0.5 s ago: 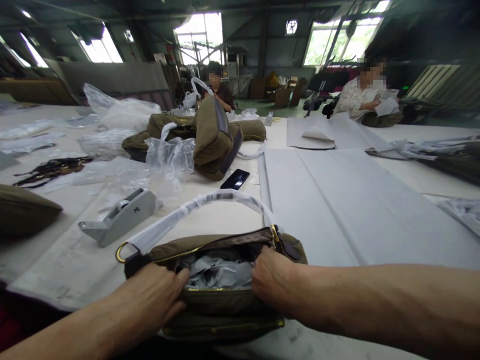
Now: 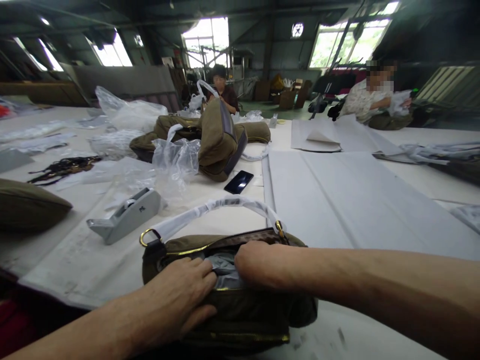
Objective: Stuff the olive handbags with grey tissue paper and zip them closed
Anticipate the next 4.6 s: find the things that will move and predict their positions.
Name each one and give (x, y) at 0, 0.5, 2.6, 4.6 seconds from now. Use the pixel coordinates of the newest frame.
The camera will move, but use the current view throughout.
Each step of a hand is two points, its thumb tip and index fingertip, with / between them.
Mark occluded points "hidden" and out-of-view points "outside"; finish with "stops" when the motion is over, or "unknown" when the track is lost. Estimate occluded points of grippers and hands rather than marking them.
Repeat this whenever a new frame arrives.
olive handbag with white-wrapped handle: (227, 292) (228, 288) (221, 263) (185, 257)
crumpled grey tissue stuffing: (220, 273) (218, 271) (217, 249) (177, 250)
large grey tissue paper sheet: (356, 207) (356, 207) (356, 207) (384, 223)
left hand: (207, 308)/(210, 294) (183, 308)/(190, 305) (182, 274)/(189, 269) (272, 284)/(275, 277)

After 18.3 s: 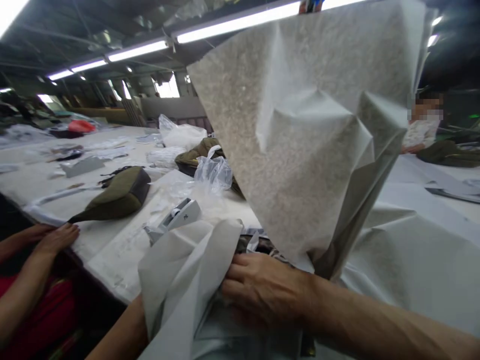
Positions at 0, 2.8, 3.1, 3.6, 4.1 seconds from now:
olive handbag with white-wrapped handle: hidden (245, 295) (239, 291) (237, 291) (235, 286)
large grey tissue paper sheet: (289, 185) (250, 186) (242, 175) (258, 160) (240, 173)
right hand: (227, 301)/(220, 289) (214, 274)/(205, 271) (206, 263)/(204, 259) (212, 260)/(200, 233) (195, 249)/(198, 248)

